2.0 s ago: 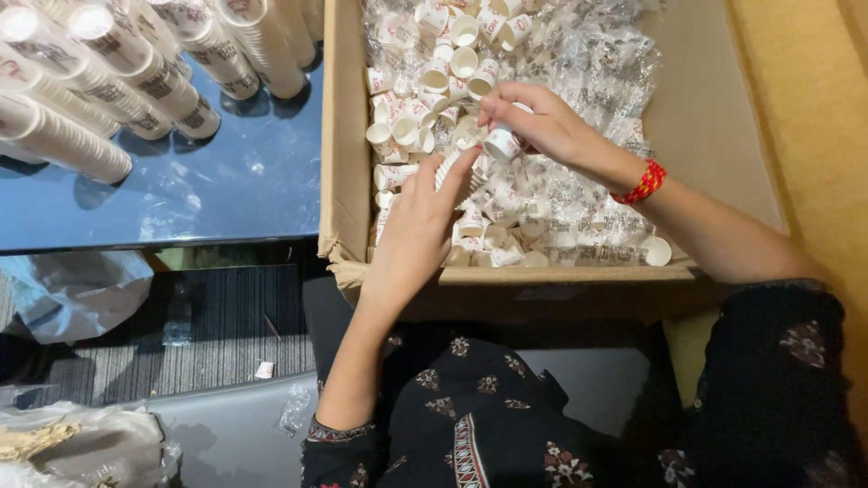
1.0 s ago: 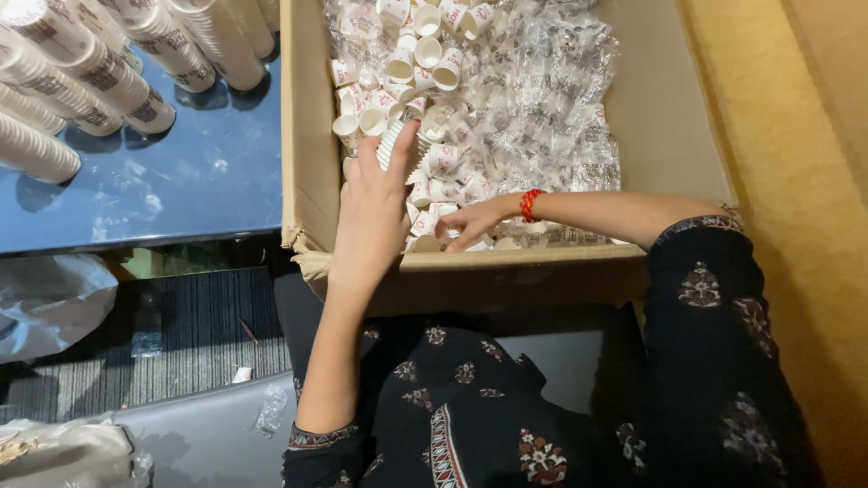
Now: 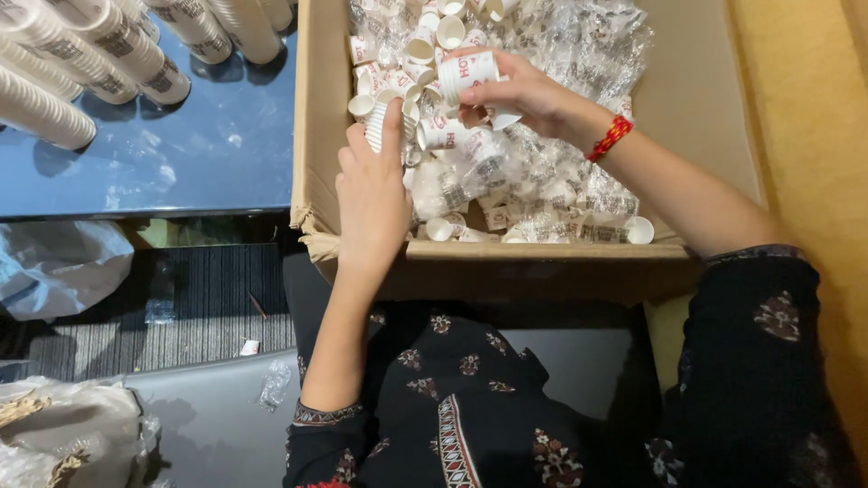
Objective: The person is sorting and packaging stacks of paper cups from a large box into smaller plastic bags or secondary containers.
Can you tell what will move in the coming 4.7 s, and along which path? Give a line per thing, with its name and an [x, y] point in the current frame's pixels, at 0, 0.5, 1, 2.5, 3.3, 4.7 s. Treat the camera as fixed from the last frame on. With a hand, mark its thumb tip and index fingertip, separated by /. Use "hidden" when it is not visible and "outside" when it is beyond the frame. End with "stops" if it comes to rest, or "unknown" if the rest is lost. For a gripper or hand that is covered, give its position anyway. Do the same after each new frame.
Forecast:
tall stack of white paper cups: [387, 129] [432, 137] [439, 134] [475, 139] [461, 133] [450, 121]
few nested paper cups with red print: [468, 75] [456, 89] [455, 76] hidden hidden hidden
white paper cup with red print: [505, 114] [496, 130] [504, 113] hidden hidden hidden
left hand: [396, 181]/[390, 98] [406, 189]/[433, 110] [420, 179]/[427, 95] [422, 193]/[458, 101] [432, 195]/[438, 98] [421, 186]/[432, 96]
right hand: [461, 105]/[447, 67] [464, 94]/[438, 68] [474, 63]/[472, 63] [476, 72]/[421, 100] [462, 149]/[466, 134] [474, 105]/[447, 105]

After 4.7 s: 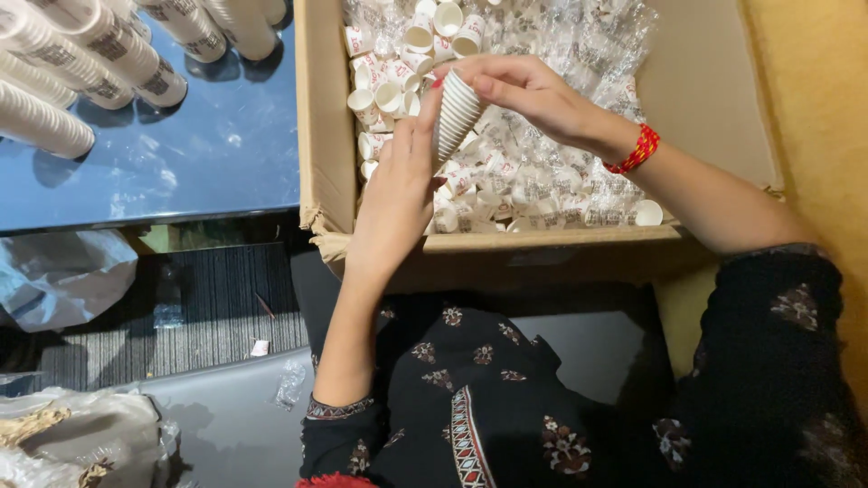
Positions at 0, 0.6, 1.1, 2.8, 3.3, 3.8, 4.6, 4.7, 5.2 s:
tall stack of white paper cups: [453, 114] [238, 158] [141, 254] [105, 211] outside stops
white paper cup with red print: hidden hidden hidden hidden hidden hidden [377, 168] [269, 184] [112, 110]
left hand: [426, 180]/[433, 87] [316, 111]/[239, 89] [270, 145]/[215, 133] [230, 155]/[164, 124] [277, 192]/[220, 185] [396, 207]/[402, 173] [392, 183]/[341, 135] [330, 169]/[254, 132] [165, 98]/[99, 87]
right hand: [478, 94]/[449, 95] [375, 162]/[335, 104] [300, 147]/[272, 112] unknown

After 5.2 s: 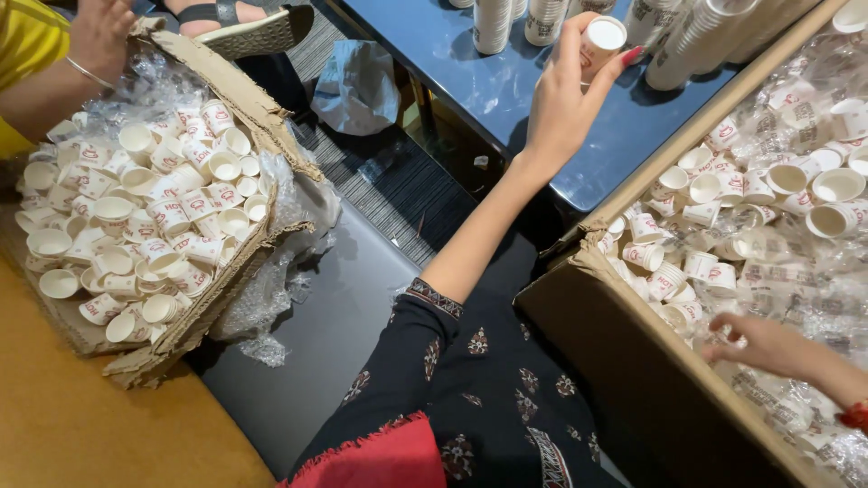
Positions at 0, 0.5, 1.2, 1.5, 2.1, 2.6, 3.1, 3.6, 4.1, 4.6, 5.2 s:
tall stack of white paper cups: [591, 65] [591, 65] [591, 65] [591, 65] [591, 65] [591, 65] [591, 65] [591, 65] [588, 98] [566, 241] [527, 264]
clear printed plastic sleeve: hidden hidden [631, 158] [555, 110] [519, 233] [590, 225] [587, 136] [602, 72] [586, 100] [560, 251] [504, 218]
white paper cup with red print: [602, 42] [601, 66] [601, 66] [601, 66] [601, 66] [601, 66] [601, 66] [601, 66] [600, 92] [564, 307] hidden
left hand: [622, 60]/[600, 22] [620, 114]/[576, 64] [546, 108]/[544, 88] [455, 93]/[434, 81] [566, 132]/[572, 122] [539, 125]/[534, 130] [543, 109]/[558, 112] [574, 56]/[580, 66] [543, 112]/[547, 91] [546, 132]/[536, 133] [503, 174]/[497, 157]
right hand: [712, 343]/[712, 332] [754, 297]/[760, 293] [708, 117]/[689, 126] [620, 142]/[640, 111] [582, 133]/[590, 131] [602, 112]/[615, 106] [613, 87]/[616, 88] [626, 68]/[621, 73] [580, 118]/[575, 111] [586, 170]/[560, 159] [524, 214]/[523, 202]

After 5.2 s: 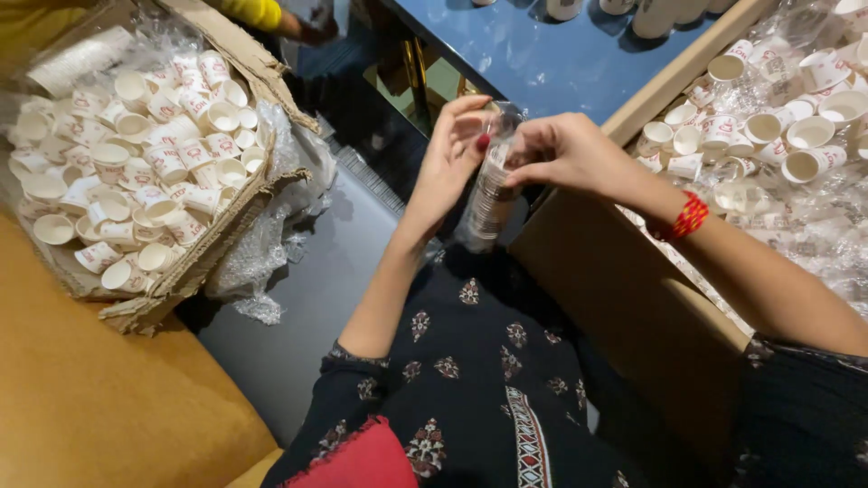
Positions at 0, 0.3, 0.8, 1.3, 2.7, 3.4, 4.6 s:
tall stack of white paper cups: [491, 192] [502, 202] [505, 195] [489, 207] [538, 1] outside hidden
clear printed plastic sleeve: [491, 183] [494, 197] [494, 214] [477, 235] [522, 19] outside hidden
white paper cup with red print: hidden hidden hidden [479, 258] outside hidden hidden
left hand: [490, 137]/[484, 119] [518, 206]/[484, 129] [518, 197]/[493, 162] [502, 195]/[483, 170] [528, 56]/[499, 17] outside [699, 230]/[761, 149]
right hand: [512, 178]/[511, 167] [507, 158]/[508, 154] [507, 158]/[518, 141] [496, 190]/[495, 179] [520, 135]/[545, 75] [527, 136]/[544, 81] [648, 246]/[653, 228]

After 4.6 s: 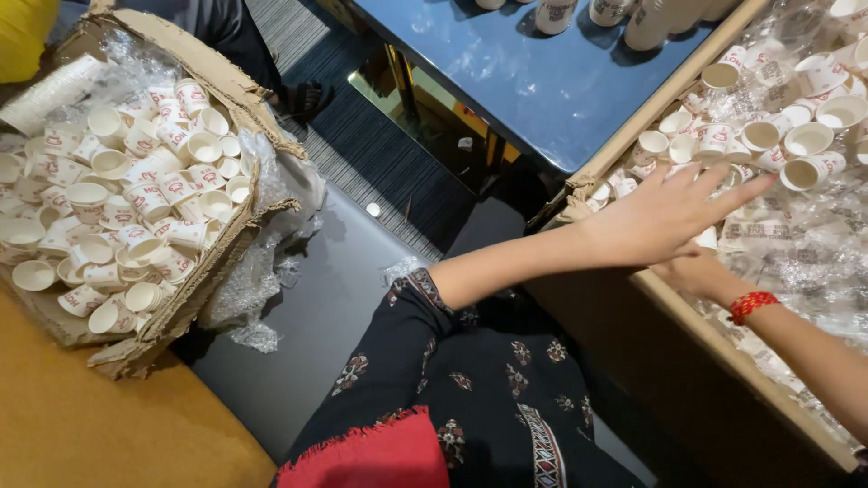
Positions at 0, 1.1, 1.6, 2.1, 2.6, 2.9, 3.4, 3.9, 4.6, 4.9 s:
growing stack of nested paper cups: hidden hidden [682, 230] [744, 235] [733, 256] [733, 264] [736, 254] [740, 245] [745, 245] [735, 250]
short stack of paper cups: hidden hidden hidden [738, 285] [769, 260] [771, 257] [776, 252] [823, 232] hidden hidden
left hand: [704, 250]/[763, 171] [682, 261]/[700, 212] [679, 256]/[702, 203] [712, 279]/[801, 215] [716, 283]/[771, 205] [731, 293]/[761, 237] [731, 280]/[800, 218] [729, 278]/[775, 200] [732, 275]/[797, 212] [713, 272]/[780, 220]
right hand: [650, 259]/[653, 240] [646, 267]/[650, 255] [682, 249]/[687, 218] [713, 308]/[722, 266] [747, 276]/[773, 225] [737, 285]/[777, 206] [749, 277]/[824, 194] [864, 248]/outside [813, 234]/[788, 220] [690, 249]/[685, 233]

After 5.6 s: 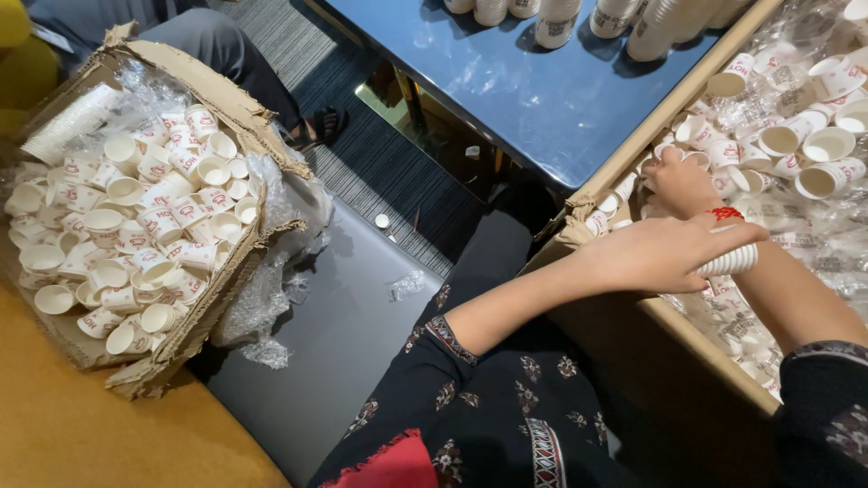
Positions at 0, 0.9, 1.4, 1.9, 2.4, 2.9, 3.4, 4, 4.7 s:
growing stack of nested paper cups: [724, 259] [735, 244] [739, 246] [744, 257] [751, 255] [768, 264] [749, 267] [743, 270] [743, 256]
white paper cup with red print: hidden hidden [785, 298] [802, 269] [798, 255] hidden hidden hidden hidden
left hand: [702, 287]/[766, 231] [718, 265]/[768, 214] [720, 266]/[794, 201] [711, 274]/[788, 226] [720, 274]/[786, 219] [742, 278]/[832, 227] [712, 281]/[793, 241] [737, 298]/[791, 244] [717, 259]/[797, 225]
right hand: [652, 195]/[645, 174] [765, 242]/[749, 235] [796, 233]/[784, 231] [865, 228]/[790, 231] [789, 241]/[787, 230] [803, 222]/[768, 187] [786, 253]/[807, 198] [679, 285]/[676, 281] [798, 273]/[772, 263]

